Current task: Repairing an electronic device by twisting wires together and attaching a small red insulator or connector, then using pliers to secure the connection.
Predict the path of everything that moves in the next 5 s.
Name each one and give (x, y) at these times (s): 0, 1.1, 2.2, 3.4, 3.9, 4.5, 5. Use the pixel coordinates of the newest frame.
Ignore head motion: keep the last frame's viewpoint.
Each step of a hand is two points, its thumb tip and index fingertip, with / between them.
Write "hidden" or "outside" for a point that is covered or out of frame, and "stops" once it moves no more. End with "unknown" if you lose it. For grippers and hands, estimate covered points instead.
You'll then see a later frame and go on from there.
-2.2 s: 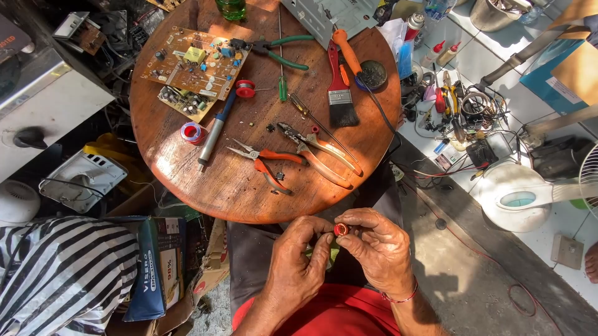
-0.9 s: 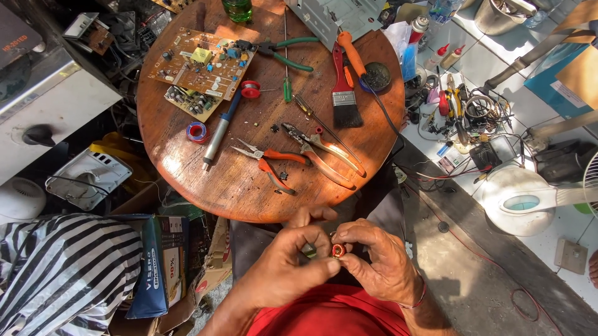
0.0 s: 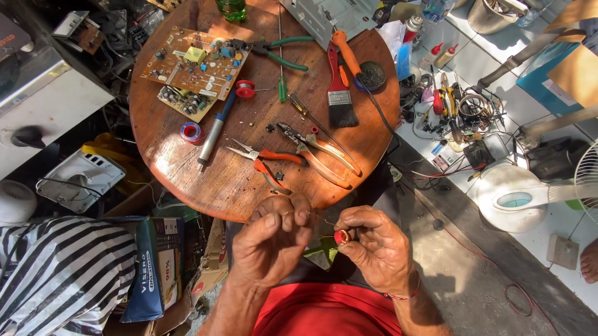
small red ring core wound with copper wire: (341, 237) (354, 221) (342, 234) (349, 242) (336, 234) (370, 206) (335, 240)
left hand: (277, 220)/(287, 228) (340, 234)/(341, 229) (333, 234)/(343, 228) (339, 262)/(333, 263) (289, 233)/(301, 244) (277, 222)/(273, 238) (271, 244)/(260, 203)
right hand: (344, 245)/(346, 224) (353, 230)/(359, 214) (343, 245)/(354, 216) (350, 252)/(361, 223) (340, 241)/(346, 220) (375, 213)/(377, 200) (338, 249)/(347, 221)

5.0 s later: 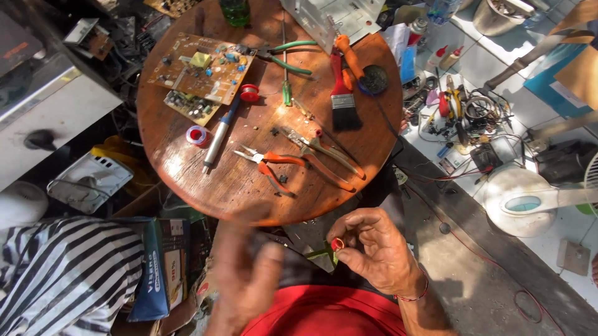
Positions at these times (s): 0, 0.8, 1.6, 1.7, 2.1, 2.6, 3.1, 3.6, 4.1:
small red ring core wound with copper wire: (337, 245) (331, 236) (337, 241) (337, 242) (334, 254) (335, 232) (336, 234) (340, 225) (347, 222)
left hand: (273, 248)/(263, 207) (330, 245)/(326, 229) (333, 246)/(338, 235) (334, 251)/(339, 232) (326, 256)/(340, 245) (322, 234)/(323, 239) (340, 244)/(326, 244) (277, 218)/(284, 238) (222, 191)/(229, 166)
right hand: (341, 254)/(350, 226) (346, 243)/(339, 232) (343, 243)/(344, 247) (342, 243)/(340, 243) (330, 262)/(337, 236) (335, 241)/(336, 222) (337, 239)/(338, 227) (341, 233)/(338, 217) (351, 225)/(345, 219)

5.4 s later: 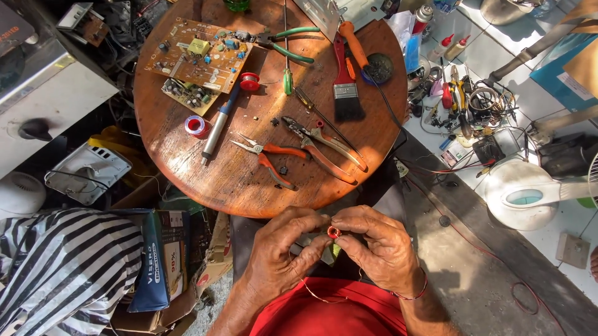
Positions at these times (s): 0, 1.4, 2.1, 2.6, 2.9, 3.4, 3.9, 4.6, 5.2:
small red ring core wound with copper wire: (334, 231) (317, 216) (318, 225) (324, 229) (321, 227) (321, 230) stops
left hand: (326, 240)/(328, 222) (313, 222)/(318, 214) (316, 231)/(315, 222) (325, 237)/(324, 218) (324, 238)/(318, 222) (323, 242)/(316, 226) (326, 244)/(317, 229) (324, 246)/(316, 230) (326, 245)/(316, 235)
right hand: (340, 238)/(336, 226) (337, 232)/(335, 230) (327, 229)/(322, 217) (333, 226)/(329, 220) (327, 235)/(327, 230) (329, 236)/(329, 233) (328, 238)/(329, 230) stops

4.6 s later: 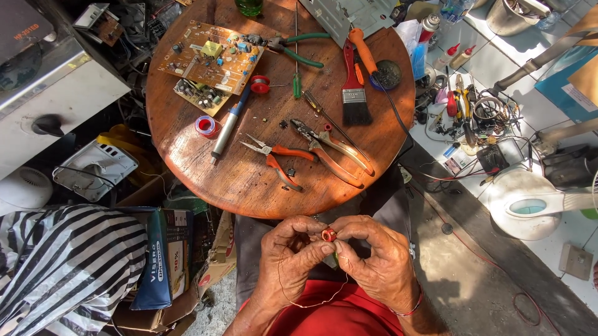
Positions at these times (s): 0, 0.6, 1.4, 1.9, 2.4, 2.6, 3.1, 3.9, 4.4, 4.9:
small red ring core wound with copper wire: (329, 235) (329, 236) (330, 236) (329, 240) (326, 230) (328, 228) (331, 234) (333, 239) (325, 229) (316, 225)
left hand: (332, 248)/(323, 232) (334, 247)/(323, 237) (334, 247)/(326, 236) (335, 252)/(323, 241) (329, 243)/(326, 223) (330, 242)/(329, 221) (332, 243)/(330, 230) (326, 245)/(329, 237) (322, 236)/(324, 226) (308, 237)/(311, 214)
right hand: (336, 240)/(337, 236) (337, 243)/(337, 237) (335, 242)/(338, 238) (340, 243)/(338, 247) (332, 242)/(346, 239) (333, 232)/(343, 232) (338, 235)/(344, 228) (350, 247)/(333, 221) (331, 238)/(334, 233) (341, 264)/(342, 265)

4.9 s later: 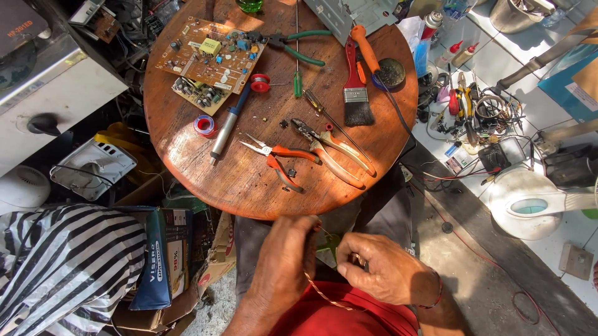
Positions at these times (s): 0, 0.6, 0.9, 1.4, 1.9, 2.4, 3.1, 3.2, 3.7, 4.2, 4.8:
small red ring core wound with copper wire: (318, 227) (320, 224) (328, 228) (335, 240) (339, 247) (344, 244) (340, 233) (336, 234) (340, 226) (330, 229) (330, 235)
left hand: (309, 239)/(313, 216) (319, 232)/(316, 219) (323, 236)/(324, 226) (335, 245)/(336, 237) (339, 257)/(326, 250) (301, 253)/(336, 248) (332, 238)/(331, 242) (321, 233)/(321, 228) (326, 223)/(314, 210) (333, 238)/(325, 224) (327, 240)/(328, 230)
right hand: (343, 266)/(344, 267) (338, 231)/(337, 222) (346, 234)/(344, 228) (345, 244)/(346, 240) (345, 255)/(343, 235) (344, 249)/(340, 241) (341, 241)/(335, 224) (340, 243)/(337, 220) (337, 233)/(349, 219) (347, 234)/(338, 202) (350, 236)/(350, 235)

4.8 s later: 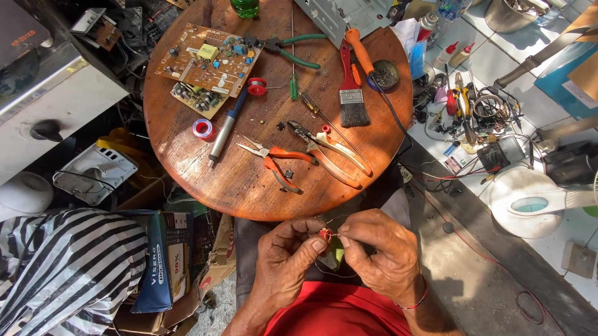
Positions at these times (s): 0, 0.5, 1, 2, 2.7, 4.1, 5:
small red ring core wound with copper wire: (325, 234) (318, 232) (325, 234) (327, 230) (317, 228) (312, 221) (321, 229)
left hand: (322, 239)/(323, 229) (313, 237)/(316, 227) (327, 248)/(320, 222) (331, 242)/(315, 224) (324, 236)/(307, 202) (313, 229)/(312, 215) (320, 237)/(317, 230)
right hand: (344, 235)/(344, 234) (341, 241)/(334, 235) (338, 238)/(333, 233) (341, 237)/(336, 229) (331, 227)/(324, 226) (329, 223)/(326, 214) (327, 234)/(327, 228)

